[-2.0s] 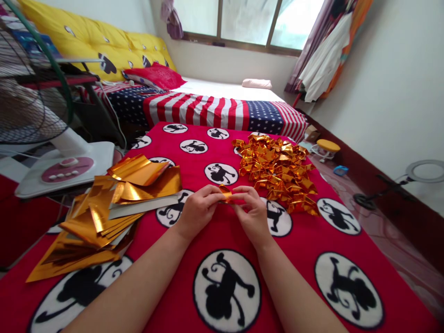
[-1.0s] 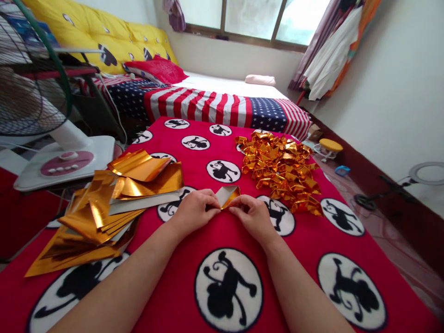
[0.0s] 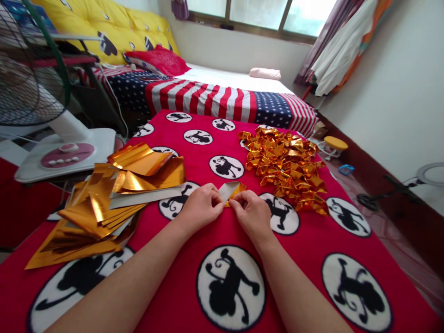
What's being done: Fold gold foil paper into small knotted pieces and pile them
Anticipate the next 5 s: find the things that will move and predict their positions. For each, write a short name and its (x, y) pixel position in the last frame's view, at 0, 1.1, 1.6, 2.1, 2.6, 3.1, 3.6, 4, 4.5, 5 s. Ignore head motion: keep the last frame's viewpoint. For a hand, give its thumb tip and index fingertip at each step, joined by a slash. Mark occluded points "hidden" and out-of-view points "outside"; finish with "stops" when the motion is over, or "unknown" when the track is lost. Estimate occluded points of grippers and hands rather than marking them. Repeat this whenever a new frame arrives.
small folded gold foil paper: (232, 192) (232, 192) (232, 194) (233, 194) (233, 193) (234, 191) (234, 191) (229, 193) (230, 184) (232, 183)
left hand: (222, 203)/(219, 210) (223, 203)/(224, 203) (223, 203)/(231, 200) (223, 203)/(230, 200) (223, 203)/(230, 201) (216, 202)/(225, 208) (216, 204)/(223, 210) (203, 189)/(219, 186) (212, 192)/(225, 185) (218, 193)/(227, 194)
right hand: (233, 200)/(235, 204) (232, 199)/(235, 202) (240, 201)/(236, 200) (244, 204)/(239, 201) (243, 204)/(239, 203) (226, 204)/(225, 207) (222, 208)/(220, 210) (228, 206)/(226, 205) (239, 203)/(230, 202) (241, 205)/(230, 197)

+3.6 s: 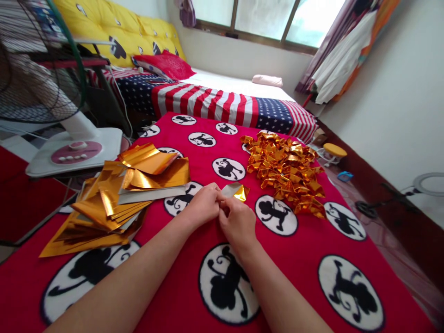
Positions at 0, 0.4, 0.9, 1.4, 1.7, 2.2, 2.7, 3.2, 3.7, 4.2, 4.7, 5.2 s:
small folded gold foil paper: (236, 192) (231, 193) (233, 185) (234, 184) (234, 184) (227, 194) stops
left hand: (219, 204)/(225, 210) (207, 189)/(222, 187) (215, 193)/(227, 187) (221, 193)/(229, 195) (223, 190)/(228, 194) (231, 209)/(234, 214) (228, 207)/(232, 209) (225, 204)/(220, 209) (224, 203)/(220, 207) (225, 202)/(220, 206) (226, 202)/(230, 200) (225, 201)/(230, 199)
right hand: (224, 208)/(223, 210) (230, 206)/(229, 205) (241, 204)/(232, 203) (243, 206)/(232, 197) (243, 206)/(233, 198) (241, 202)/(235, 202) (238, 203)/(233, 203) stops

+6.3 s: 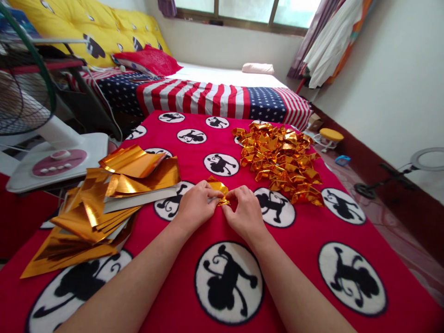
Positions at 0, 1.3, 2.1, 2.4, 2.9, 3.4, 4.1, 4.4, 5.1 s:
left hand: (219, 198)/(223, 195) (201, 184)/(209, 185) (208, 208)/(214, 200) (212, 201)/(215, 201) (213, 203)/(211, 203) (213, 202)/(217, 208) (213, 195)/(216, 195) stops
right hand: (226, 203)/(227, 200) (236, 197)/(226, 199) (237, 199)/(228, 200) (232, 207)/(228, 199) (232, 207)/(227, 199) (231, 204)/(227, 199) (232, 196)/(229, 196) (233, 194)/(232, 196) (231, 192)/(232, 195)

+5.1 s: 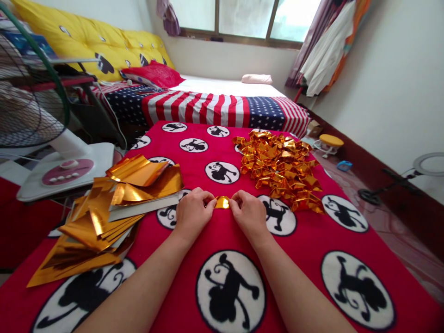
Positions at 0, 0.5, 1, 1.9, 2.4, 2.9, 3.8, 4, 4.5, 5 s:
small folded gold foil paper: (222, 203) (222, 201) (223, 202) (219, 200) (221, 198) (220, 201) (211, 200) (210, 198) (208, 192) (215, 194)
left hand: (215, 201)/(215, 202) (215, 202)/(213, 202) (216, 201)/(216, 199) (217, 199)/(216, 209) (214, 196)/(217, 194) (214, 200)/(214, 197) (211, 202)/(214, 201) (212, 204)/(216, 202) (195, 188)/(191, 187) (205, 193)/(208, 188)
right hand: (232, 200)/(233, 203) (231, 200)/(234, 202) (229, 199)/(227, 200) (225, 202)/(226, 208) (233, 198)/(234, 212) (231, 200)/(228, 198) (215, 200)/(213, 201) (216, 201)/(217, 203) (237, 190)/(235, 188) (226, 199)/(227, 195)

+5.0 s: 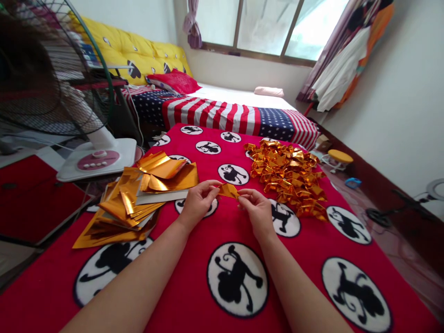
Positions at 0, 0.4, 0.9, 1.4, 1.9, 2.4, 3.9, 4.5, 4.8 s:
small folded gold foil paper: (228, 191) (227, 197) (222, 202) (231, 193) (228, 193) (227, 195) (230, 201) stops
left hand: (220, 189)/(222, 185) (225, 195)/(224, 188) (217, 189)/(221, 187) (224, 198)/(228, 187) (222, 193)/(224, 190) (219, 197)/(223, 191) (229, 193)/(220, 204) (227, 198)/(219, 205) (222, 200)/(219, 205)
right hand: (238, 196)/(239, 193) (235, 199)/(233, 199) (234, 202)/(231, 203) (244, 195)/(244, 195) (236, 197)/(237, 195) (234, 200)/(233, 198) stops

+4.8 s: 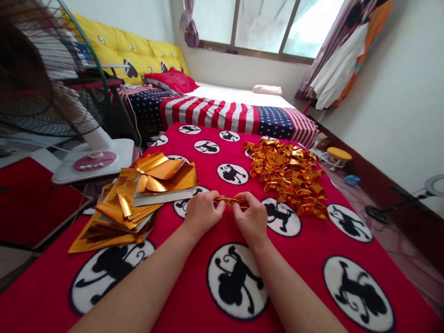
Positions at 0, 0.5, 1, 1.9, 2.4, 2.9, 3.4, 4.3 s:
left hand: (221, 200)/(219, 205) (219, 200)/(218, 204) (224, 195)/(220, 203) (226, 192)/(220, 204) stops
right hand: (237, 203)/(235, 200) (238, 203)/(234, 198) (242, 196)/(235, 201) stops

